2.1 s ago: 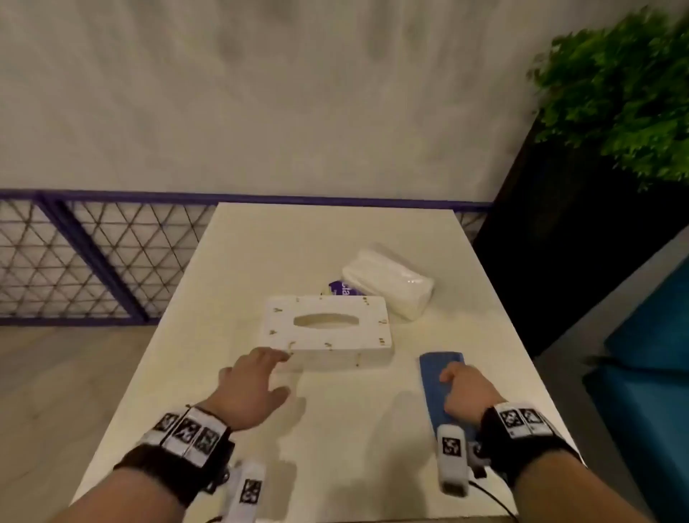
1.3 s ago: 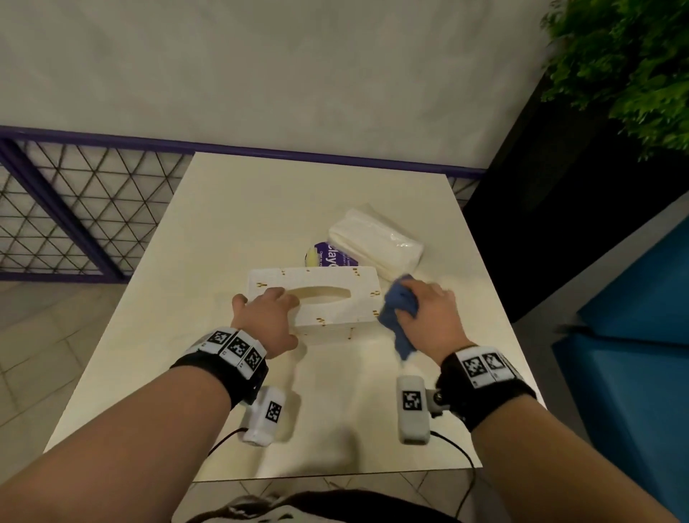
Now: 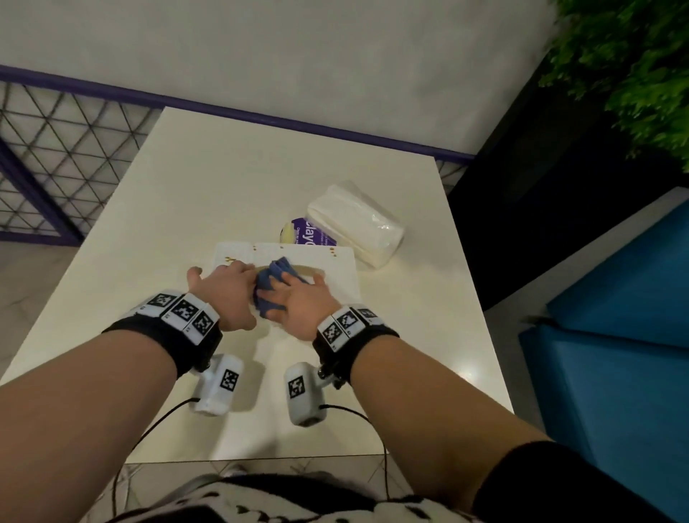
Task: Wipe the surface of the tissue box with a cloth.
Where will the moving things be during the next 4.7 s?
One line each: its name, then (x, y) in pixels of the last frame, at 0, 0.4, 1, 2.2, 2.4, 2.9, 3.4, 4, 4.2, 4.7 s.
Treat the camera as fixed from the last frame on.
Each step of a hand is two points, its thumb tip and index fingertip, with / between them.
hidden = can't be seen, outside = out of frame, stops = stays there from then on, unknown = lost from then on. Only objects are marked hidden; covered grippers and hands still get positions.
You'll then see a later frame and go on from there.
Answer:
white tissue box cover: (291, 275) (286, 279) (290, 285) (294, 281) (289, 277) (292, 276) (295, 302) (289, 295) stops
blue cloth: (276, 284) (327, 283) (405, 274) (333, 275) (335, 258) (329, 263) (356, 334) (308, 283) (305, 268) (305, 259)
left hand: (255, 317)/(260, 276) (262, 318)/(266, 276) (260, 315)/(269, 274) (288, 307)/(290, 297) (287, 308)/(290, 295) (289, 310)/(291, 292) (266, 289)/(289, 283) (274, 353)/(277, 282) (279, 348)/(274, 279) (279, 349)/(270, 292)
right hand: (267, 316)/(256, 293) (323, 306)/(310, 292) (404, 257)/(397, 254) (320, 300)/(329, 268) (327, 274)/(334, 245) (325, 269)/(330, 242) (350, 313)/(356, 324) (294, 302)/(305, 272) (293, 284)/(301, 255) (296, 263)/(308, 235)

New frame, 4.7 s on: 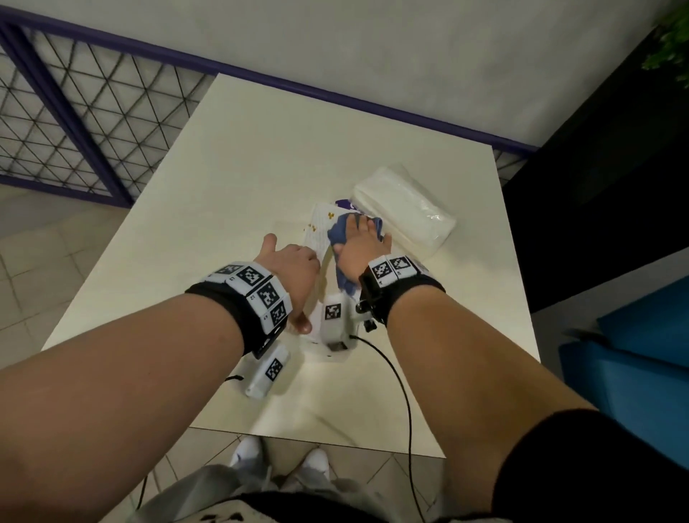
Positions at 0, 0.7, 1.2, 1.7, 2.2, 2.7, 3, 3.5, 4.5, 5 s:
white tissue box cover: (327, 275) (334, 268) (333, 292) (326, 299) (325, 301) (328, 299) (321, 297) (318, 302) (333, 291) (334, 294)
blue cloth: (348, 243) (336, 301) (372, 320) (370, 282) (352, 293) (372, 254) (345, 271) (344, 286) (318, 273) (317, 273)
left hand: (316, 333)/(310, 273) (314, 330)/(310, 270) (289, 337)/(319, 269) (290, 338)/(301, 287) (288, 340)/(303, 285) (288, 336)/(303, 281) (292, 337)/(306, 277) (292, 334)/(302, 278) (282, 338)/(274, 287) (274, 332)/(273, 287)
right hand: (338, 245)/(353, 217) (323, 305)/(332, 272) (370, 302)/(361, 298) (356, 288)/(370, 264) (345, 305)/(362, 274) (378, 247)/(380, 228) (343, 292)/(346, 248) (356, 279)/(344, 274) (311, 296)/(315, 252) (315, 309)/(312, 260)

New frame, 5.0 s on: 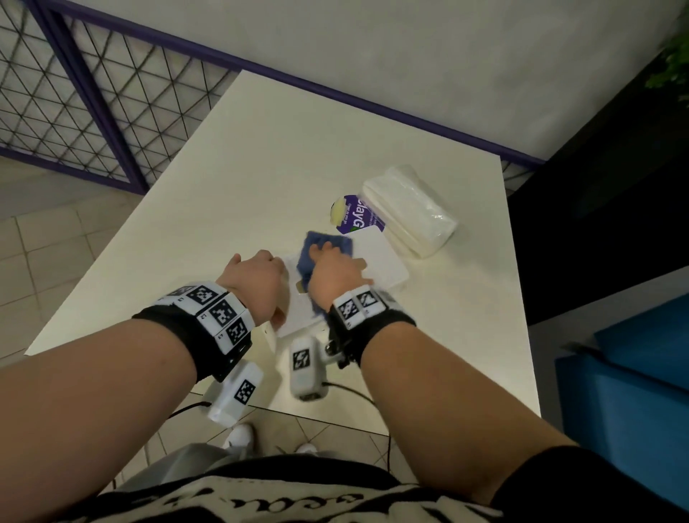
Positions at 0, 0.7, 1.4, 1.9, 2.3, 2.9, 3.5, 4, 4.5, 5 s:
white tissue box cover: (336, 278) (332, 273) (325, 279) (324, 282) (323, 283) (334, 274) (331, 277) (353, 224) (353, 208) (344, 194)
blue cloth: (322, 259) (278, 282) (325, 282) (387, 264) (373, 262) (287, 294) (431, 313) (373, 258) (350, 254) (338, 251)
left hand: (277, 309)/(279, 267) (283, 320)/(260, 275) (283, 326)/(250, 281) (284, 326)/(248, 290) (284, 327)/(253, 285) (286, 322)/(255, 281) (316, 298)/(345, 272) (344, 232)/(353, 209) (328, 230)/(352, 210) (326, 217)/(342, 193)
right hand: (317, 292)/(318, 247) (267, 299)/(262, 266) (324, 297)/(307, 270) (382, 271)/(385, 241) (366, 272)/(374, 238) (278, 299)/(273, 286) (453, 294)/(433, 290) (355, 259)/(376, 220) (328, 269)/(344, 216) (314, 272)/(339, 222)

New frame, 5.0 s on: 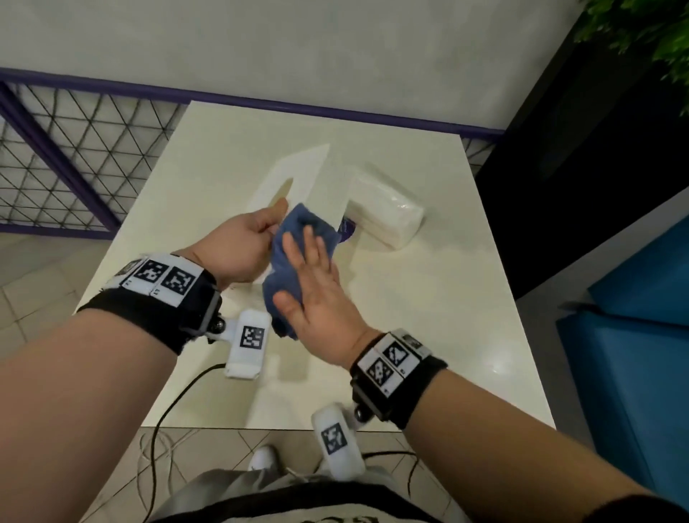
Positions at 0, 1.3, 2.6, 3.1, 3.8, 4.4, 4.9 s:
white tissue box cover: (296, 205) (282, 228) (295, 240) (268, 212) (289, 230) (286, 241) (284, 245)
blue cloth: (297, 262) (387, 227) (364, 243) (303, 249) (358, 200) (354, 208) (347, 214)
left hand: (282, 231)/(295, 204) (293, 273)/(290, 207) (273, 273)/(269, 212) (292, 292)/(281, 217) (263, 280)/(226, 224) (257, 289)/(224, 237) (261, 290)/(232, 233)
right hand: (277, 287)/(293, 233) (402, 192)/(389, 202) (341, 204)/(342, 224) (287, 218)/(297, 221) (337, 179)/(359, 160) (343, 185)/(365, 176) (333, 201)/(350, 186)

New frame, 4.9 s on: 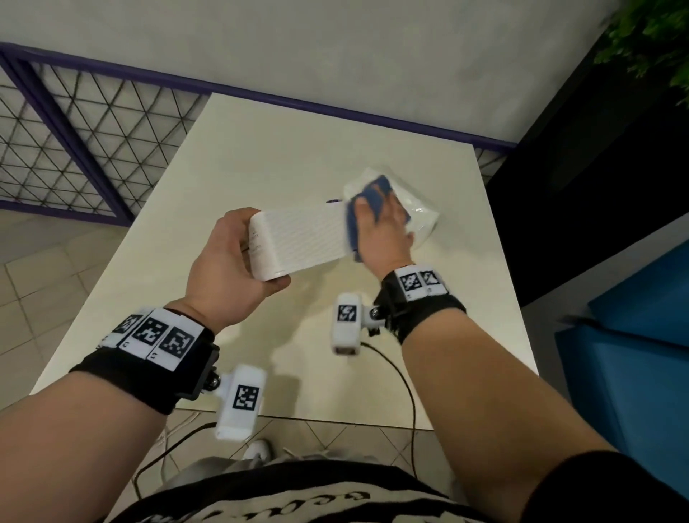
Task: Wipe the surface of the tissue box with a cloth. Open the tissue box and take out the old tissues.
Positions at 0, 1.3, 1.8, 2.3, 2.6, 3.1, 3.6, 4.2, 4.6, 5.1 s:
white tissue box cover: (309, 237) (275, 249) (291, 236) (293, 237) (280, 237) (270, 264) (293, 277) (294, 270) stops
blue cloth: (369, 212) (352, 229) (360, 229) (357, 231) (326, 225) (401, 297) (400, 337) (371, 312) stops
left hand: (284, 279)/(261, 222) (305, 281)/(304, 218) (281, 278)/(270, 215) (282, 278)/(275, 213) (282, 273)/(272, 209) (290, 301)/(301, 244) (307, 330)/(333, 287) (286, 330)/(285, 326) (292, 336)/(300, 320) (294, 342)/(304, 316)
right hand: (358, 199)/(373, 185) (348, 203)/(356, 209) (353, 183)/(356, 176) (351, 178)/(359, 174) (318, 185)/(334, 166) (405, 259)/(400, 267) (386, 302)/(387, 266) (292, 313)/(292, 267) (291, 306)/(292, 265) (294, 303)/(290, 262)

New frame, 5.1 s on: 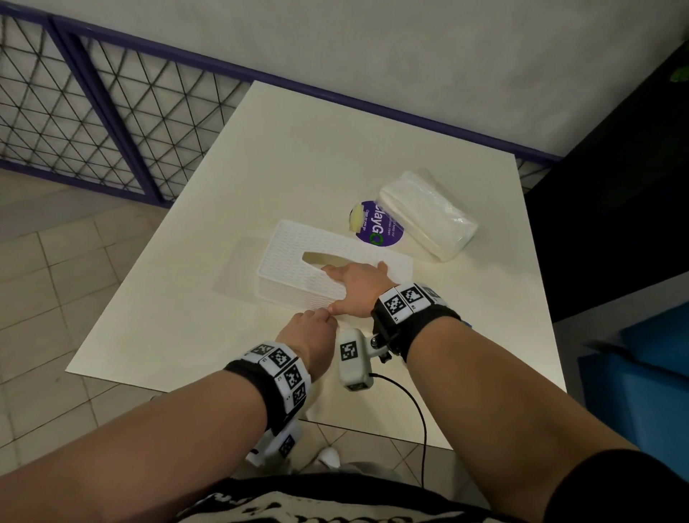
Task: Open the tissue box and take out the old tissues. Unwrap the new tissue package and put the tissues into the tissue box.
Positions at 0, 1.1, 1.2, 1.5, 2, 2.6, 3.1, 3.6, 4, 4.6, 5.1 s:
white tissue box cover: (328, 270) hidden hidden hidden (312, 183) stops
plastic-wrapped tissue pack: (427, 213) (427, 213) (427, 213) (427, 213) hidden hidden (247, 269) (232, 283) (222, 292) (214, 295) (212, 297)
white tissue box base tray: hidden (330, 278) (330, 278) (330, 278) (330, 278) (330, 278) (330, 278) (357, 278) (363, 275) stops

